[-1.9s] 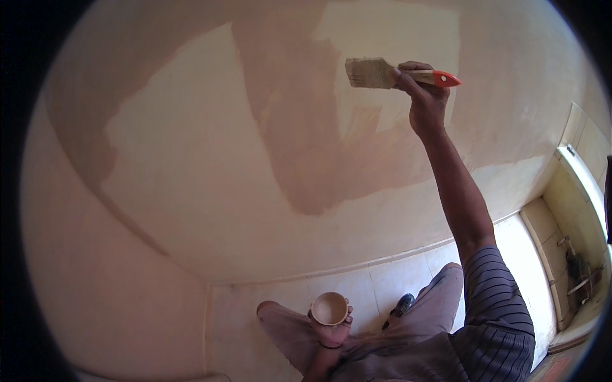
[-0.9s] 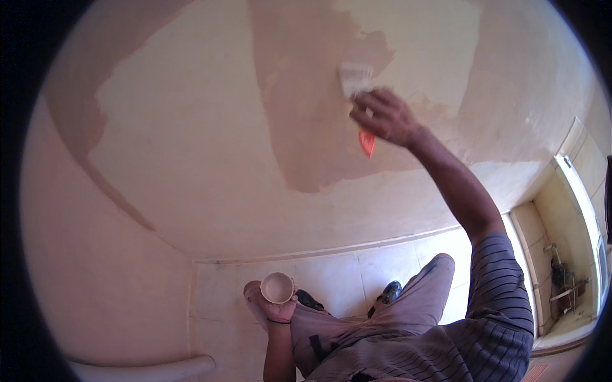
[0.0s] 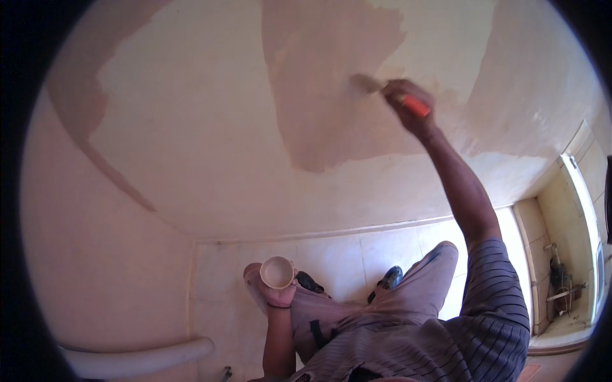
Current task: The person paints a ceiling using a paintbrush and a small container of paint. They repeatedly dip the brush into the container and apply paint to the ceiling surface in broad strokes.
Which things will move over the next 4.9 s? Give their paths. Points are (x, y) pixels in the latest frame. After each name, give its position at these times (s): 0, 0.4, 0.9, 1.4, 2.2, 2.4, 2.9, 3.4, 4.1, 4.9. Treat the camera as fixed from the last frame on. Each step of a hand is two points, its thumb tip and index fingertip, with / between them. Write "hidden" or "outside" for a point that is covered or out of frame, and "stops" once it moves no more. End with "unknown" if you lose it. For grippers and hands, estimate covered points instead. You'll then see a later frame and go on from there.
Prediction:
wooden paintbrush with red-tipped handle: (387, 93) (371, 125) (398, 110) (431, 101) (371, 109) (425, 59) (342, 104) (327, 127) (309, 40) outside
right hand: (386, 97)/(387, 93) (378, 128)/(373, 123) (398, 117)/(398, 112) (425, 110)/(425, 103) (377, 111)/(375, 107) (415, 61)/(417, 58) (344, 108)/(343, 104) (334, 130)/(326, 128) (304, 46)/(301, 43) outside

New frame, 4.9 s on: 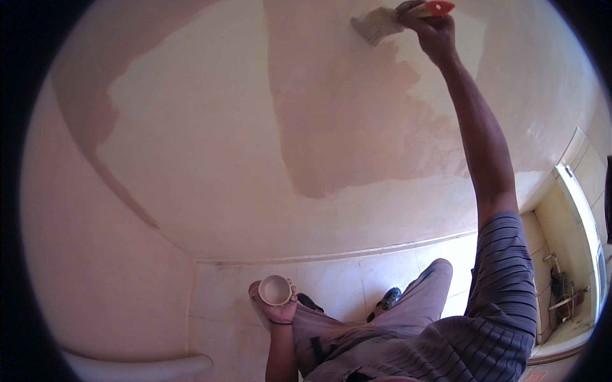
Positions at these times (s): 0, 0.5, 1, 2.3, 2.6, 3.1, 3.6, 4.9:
wooden paintbrush with red-tipped handle: (402, 16) (404, 14) (402, 5) (407, 37) (381, 84) (406, 29) (409, 11) (339, 38)
right hand: (398, 16)/(399, 10) (402, 20)/(395, 13) (390, 2)/(387, 0) (412, 35)/(411, 31) (384, 90)/(380, 84) (411, 19)/(412, 16) outside (341, 41)/(338, 32)

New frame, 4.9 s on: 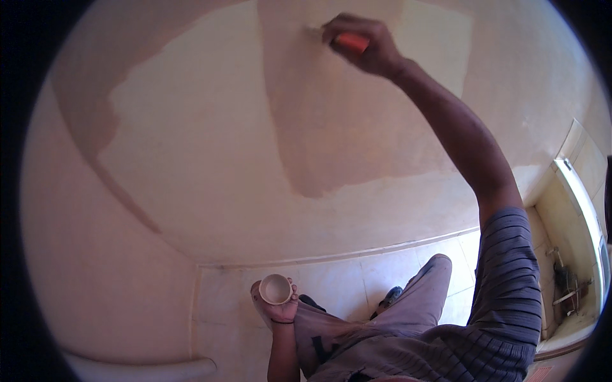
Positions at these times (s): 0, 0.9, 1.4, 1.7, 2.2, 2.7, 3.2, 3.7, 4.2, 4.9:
wooden paintbrush with red-tipped handle: (333, 36) (411, 56) (413, 67) (424, 62) (380, 95) (433, 76) (395, 236) (403, 257) (427, 260) (389, 271)
small beige paint cup: (275, 289) (269, 290) (274, 288) (274, 288) (275, 287) (276, 287) (274, 289) (289, 283) (347, 287) (345, 282)
left hand: (256, 287)/(277, 277) (256, 293)/(271, 277) (258, 289)/(276, 275) (258, 289)/(276, 275) (260, 289)/(278, 273) (260, 290)/(277, 273) (261, 290)/(278, 276) (283, 280)/(303, 265) (317, 274)/(339, 266) (318, 276)/(337, 269)
right hand: (335, 40)/(331, 31) (405, 56)/(402, 52) (408, 72)/(409, 68) (420, 60)/(420, 58) (381, 103)/(377, 98) (418, 85)/(415, 80) (391, 237)/(394, 233) (404, 253)/(404, 252) (430, 258)/(435, 248) (382, 270)/(388, 258)

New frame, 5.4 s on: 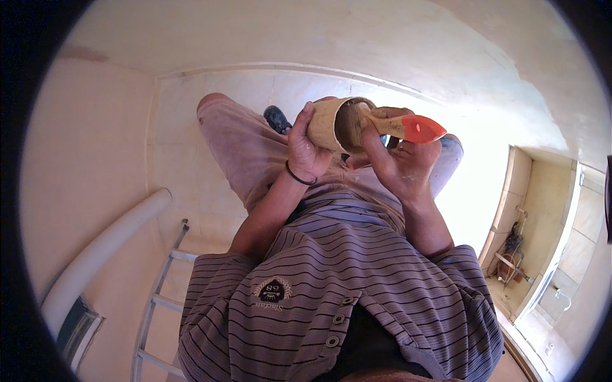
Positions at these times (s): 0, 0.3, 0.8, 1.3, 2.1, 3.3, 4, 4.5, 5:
wooden paintbrush with red-tipped handle: (381, 125) (371, 122) (413, 120) (365, 124) (401, 116) (524, 74) (573, 76) (567, 62) (551, 55)
small beige paint cup: (338, 125) (340, 125) (339, 122) (339, 123) (334, 120) (284, 124) (192, 140) (187, 135) (189, 132)
left hand: (306, 103)/(334, 99) (303, 103)/(333, 98) (302, 103)/(331, 97) (302, 103)/(331, 98) (298, 103)/(333, 95) (269, 119)/(301, 103) (183, 144)/(196, 116) (184, 138)/(197, 111) (185, 134)/(198, 109)
right hand: (365, 128)/(375, 116) (359, 127)/(368, 114) (405, 114)/(415, 106) (353, 130)/(360, 119) (418, 109)/(415, 107) (533, 83)/(528, 77) (570, 61)/(574, 67) (565, 55)/(567, 57) (546, 49)/(551, 53)

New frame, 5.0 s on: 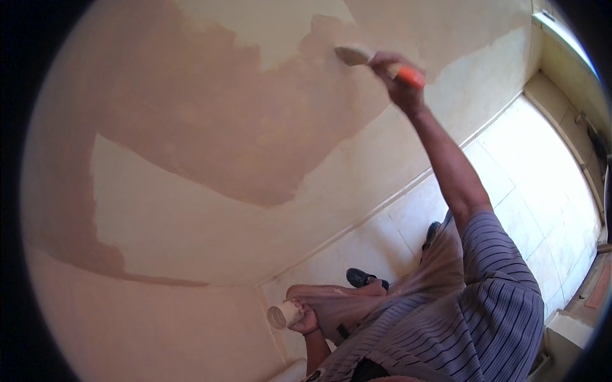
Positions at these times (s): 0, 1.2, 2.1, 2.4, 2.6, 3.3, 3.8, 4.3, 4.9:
wooden paintbrush with red-tipped handle: (379, 65) (322, 64) (400, 6) (386, 18) (408, 46) (301, 60) (284, 115) (265, 81) (268, 51)
right hand: (373, 69)/(375, 65) (315, 74)/(314, 69) outside (381, 14)/(388, 14) (398, 39)/(405, 39) (294, 67)/(292, 63) (286, 110)/(276, 110) (271, 83)/(254, 83) (275, 56)/(262, 54)

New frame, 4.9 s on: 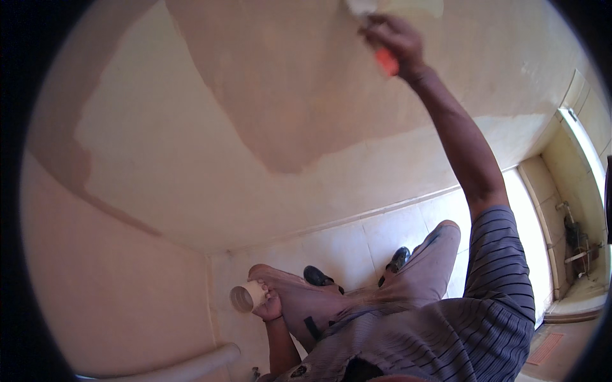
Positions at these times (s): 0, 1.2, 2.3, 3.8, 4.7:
wooden paintbrush with red-tipped handle: (373, 32) (368, 84) (426, 38) (411, 225) (340, 256)
small beige paint cup: (248, 297) (249, 303) (249, 300) (331, 257) (335, 262)
left hand: (245, 299)/(249, 279) (246, 302)/(250, 284) (244, 301)/(249, 282) (306, 248)/(326, 234) (304, 257)/(323, 244)
right hand: (374, 39)/(368, 31) (359, 86)/(357, 81) (411, 37)/(415, 34) (422, 211)/(432, 198) (337, 263)/(337, 254)

